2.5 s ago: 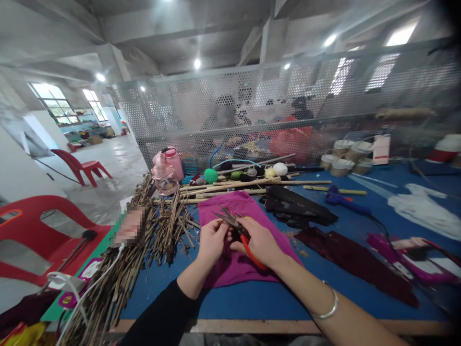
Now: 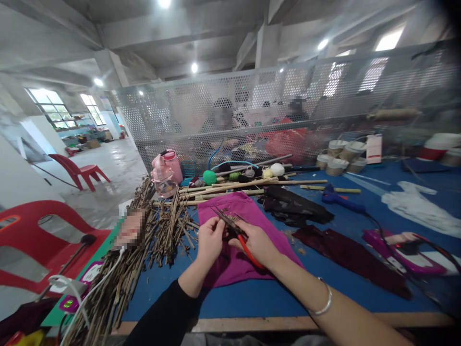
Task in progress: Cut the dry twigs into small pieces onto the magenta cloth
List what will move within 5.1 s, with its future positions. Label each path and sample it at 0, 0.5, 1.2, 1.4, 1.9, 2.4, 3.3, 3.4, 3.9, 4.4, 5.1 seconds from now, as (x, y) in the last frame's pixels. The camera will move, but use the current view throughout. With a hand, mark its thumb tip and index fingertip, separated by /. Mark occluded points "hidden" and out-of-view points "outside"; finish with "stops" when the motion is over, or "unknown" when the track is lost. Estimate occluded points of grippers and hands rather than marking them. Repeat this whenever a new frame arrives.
red-handled scissors: (238, 234) (242, 227) (255, 222) (259, 217) (259, 216) (259, 211) (246, 229) stops
left hand: (226, 220)/(229, 226) (224, 222)/(227, 222) (206, 228)/(208, 220) (208, 232)/(210, 223) (201, 228)/(201, 233) (223, 218)/(225, 223) (245, 228)/(242, 224) (246, 230)/(244, 227) (245, 230)/(246, 231) (242, 229)/(244, 229) (241, 228)/(243, 226)
right hand: (229, 242)/(228, 225) (237, 231)/(238, 221) (258, 223)/(252, 218) (261, 221)/(255, 211) (261, 220)/(255, 208) (252, 222)/(249, 210) (236, 240)/(239, 219) (236, 240)/(239, 218) (237, 242)/(239, 219) (238, 241)/(239, 224) (237, 241)/(240, 226)

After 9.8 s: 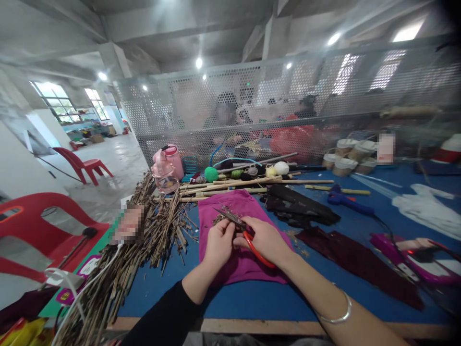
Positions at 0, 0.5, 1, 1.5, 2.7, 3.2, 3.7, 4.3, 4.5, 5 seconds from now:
red-handled scissors: (244, 231) (252, 220) (260, 217) (265, 211) (267, 212) (254, 222) (245, 227) (246, 225) (247, 226) (253, 221)
left hand: (237, 223)/(242, 224) (204, 214)/(205, 208) (208, 219)/(208, 220) (229, 204)/(235, 205) (246, 233)/(245, 209) (239, 215)/(242, 212) (239, 223)/(241, 225) (234, 217)/(235, 215) (233, 217)/(234, 214) (226, 223)/(226, 220)
right hand: (236, 237)/(237, 225) (243, 225)/(245, 216) (249, 219)/(251, 207) (256, 212)/(258, 203) (257, 212)/(258, 203) (244, 227)/(245, 215) (234, 238)/(236, 217) (240, 231)/(237, 219) (242, 232)/(237, 217) (248, 227)/(245, 213)

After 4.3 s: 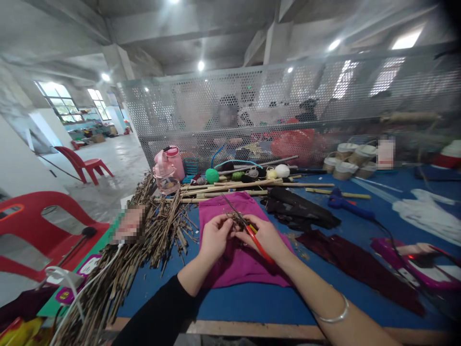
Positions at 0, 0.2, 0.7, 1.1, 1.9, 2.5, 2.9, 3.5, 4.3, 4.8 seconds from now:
short dry twig piece: (224, 257) (224, 257) (224, 257) (226, 257) (235, 222) (238, 227) (239, 229) (238, 228) stops
left hand: (235, 219)/(235, 217) (234, 218)/(234, 216) (226, 224)/(227, 221) (225, 262)/(225, 259) (237, 221)/(237, 224) (242, 227)/(243, 230) (242, 230)/(241, 232) (240, 228)/(241, 230) (238, 227)/(240, 231) (236, 226)/(239, 234)
right hand: (240, 233)/(238, 221) (243, 234)/(237, 219) (249, 229)/(246, 215) (248, 228)/(246, 214) (240, 232)/(239, 219) (236, 244)/(240, 216) (235, 243)/(238, 218) stops

